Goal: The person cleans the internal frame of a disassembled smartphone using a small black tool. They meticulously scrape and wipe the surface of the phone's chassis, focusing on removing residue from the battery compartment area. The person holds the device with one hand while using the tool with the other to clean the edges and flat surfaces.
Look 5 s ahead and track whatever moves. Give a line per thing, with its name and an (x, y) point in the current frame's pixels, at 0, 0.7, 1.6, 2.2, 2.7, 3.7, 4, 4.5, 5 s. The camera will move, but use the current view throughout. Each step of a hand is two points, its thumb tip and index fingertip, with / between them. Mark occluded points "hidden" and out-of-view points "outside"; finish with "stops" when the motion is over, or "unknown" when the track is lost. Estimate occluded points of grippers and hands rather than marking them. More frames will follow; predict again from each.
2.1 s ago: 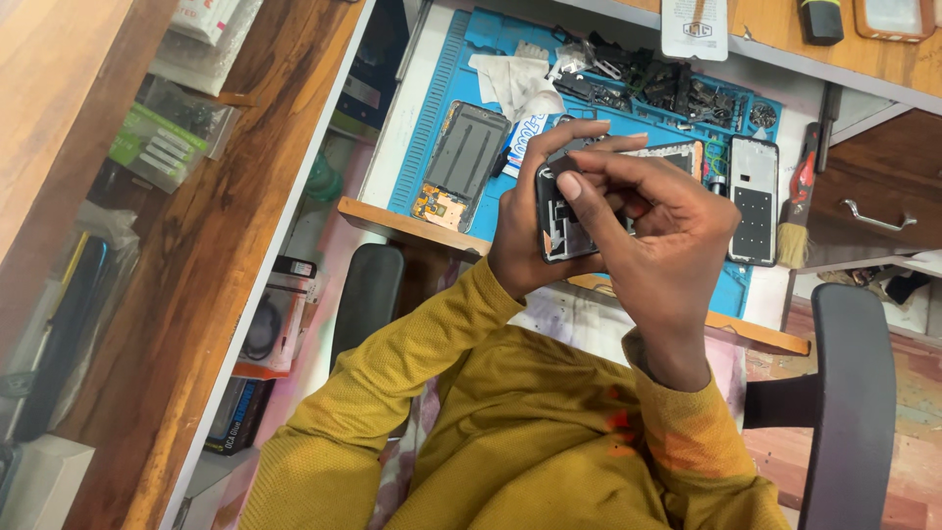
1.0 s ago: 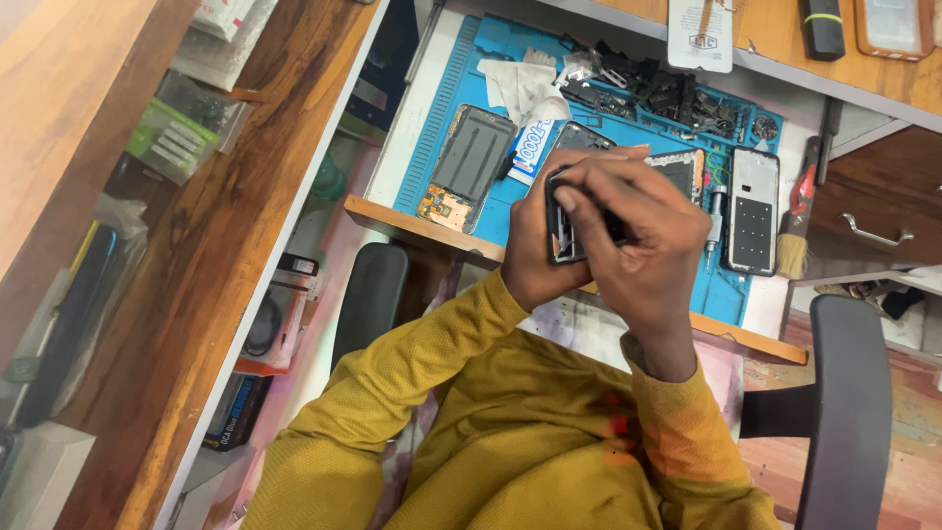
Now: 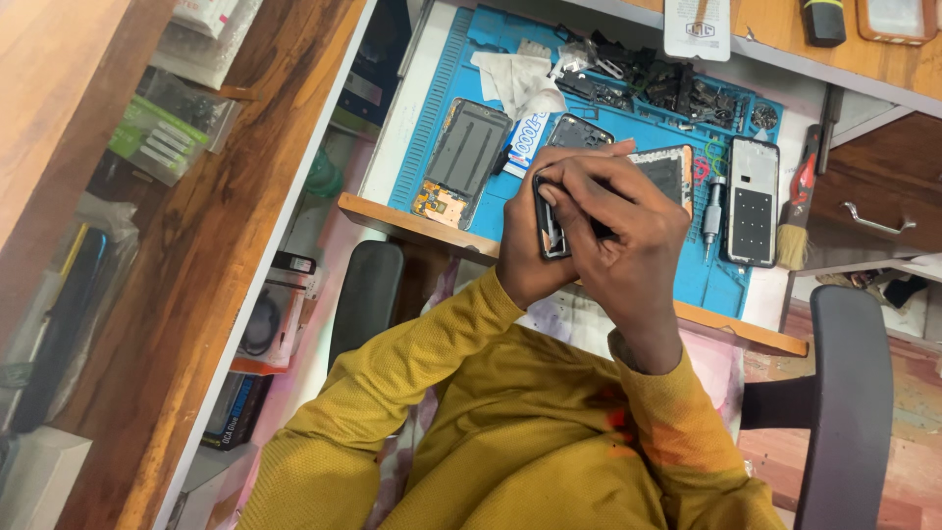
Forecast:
black and silver phone chassis: (614, 203) (616, 205) (614, 207) (618, 210) (616, 212) (624, 224) (622, 223) (619, 229) (615, 227)
left hand: (629, 241)/(596, 162) (622, 244)/(594, 165) (619, 238)/(591, 172) (624, 265)/(594, 175) (615, 274)/(594, 170) (628, 273)/(590, 146) (626, 273)/(593, 151) (616, 276)/(597, 168) (608, 276)/(594, 165)
right hand: (549, 188)/(555, 169) (558, 188)/(567, 163) (558, 187)/(567, 163) (759, 165)/(727, 167) unknown

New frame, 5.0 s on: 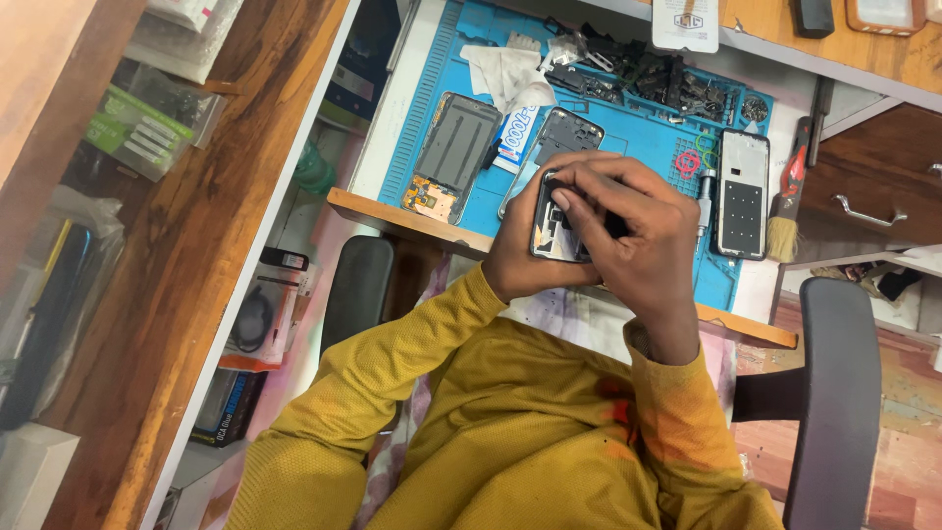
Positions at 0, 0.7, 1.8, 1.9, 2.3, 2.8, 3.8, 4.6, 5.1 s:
black and silver phone chassis: (612, 224) (599, 222) (583, 249) (580, 249) (580, 249) (579, 248) (571, 249) (567, 243) (558, 227)
small black scraping tool: (555, 184) hidden (606, 159) (604, 157) (605, 157) (605, 158) (591, 167) (547, 213) (527, 234)
left hand: (605, 273)/(593, 160) (599, 265)/(587, 181) (570, 189)/(627, 159) (570, 186)/(628, 173) (558, 180)/(624, 154) (555, 179)/(620, 156) (552, 175)/(628, 192) (536, 169)/(607, 154) (529, 204)/(551, 165)
right hand: (561, 198)/(566, 170) (551, 251)/(537, 226) (606, 173)/(625, 150) (607, 172)/(627, 147) (606, 170)/(625, 149) (606, 172)/(625, 149) (595, 178)/(607, 153) (553, 222)/(558, 199) (537, 241)/(539, 223)

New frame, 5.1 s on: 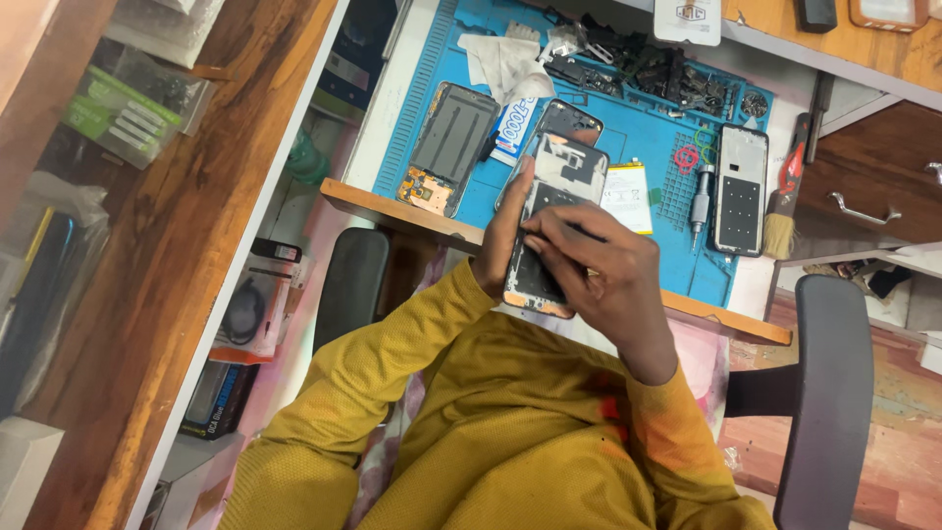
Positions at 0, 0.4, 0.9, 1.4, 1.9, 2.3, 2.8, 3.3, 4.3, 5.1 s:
small black scraping tool: (525, 233) (529, 220) (566, 182) (545, 207) (575, 187) (559, 184) (547, 212) (560, 195) (557, 194) (546, 208)
left hand: (527, 202)/(550, 162) (518, 165)/(564, 159) (540, 160)/(595, 139) (540, 165)/(595, 145) (544, 156)/(602, 141) (533, 163)/(595, 151) (546, 167)/(601, 162) (548, 165)/(611, 160) (550, 166)/(607, 166) (543, 172)/(594, 167)
right hand: (535, 240)/(537, 222) (535, 229)/(537, 211) (568, 194)/(575, 171) (551, 210)/(555, 193) (571, 201)/(578, 176) (563, 192)/(570, 172) (553, 217)/(555, 200) (566, 201)/(570, 185) (561, 201)/(565, 185) (552, 216)/(555, 197)

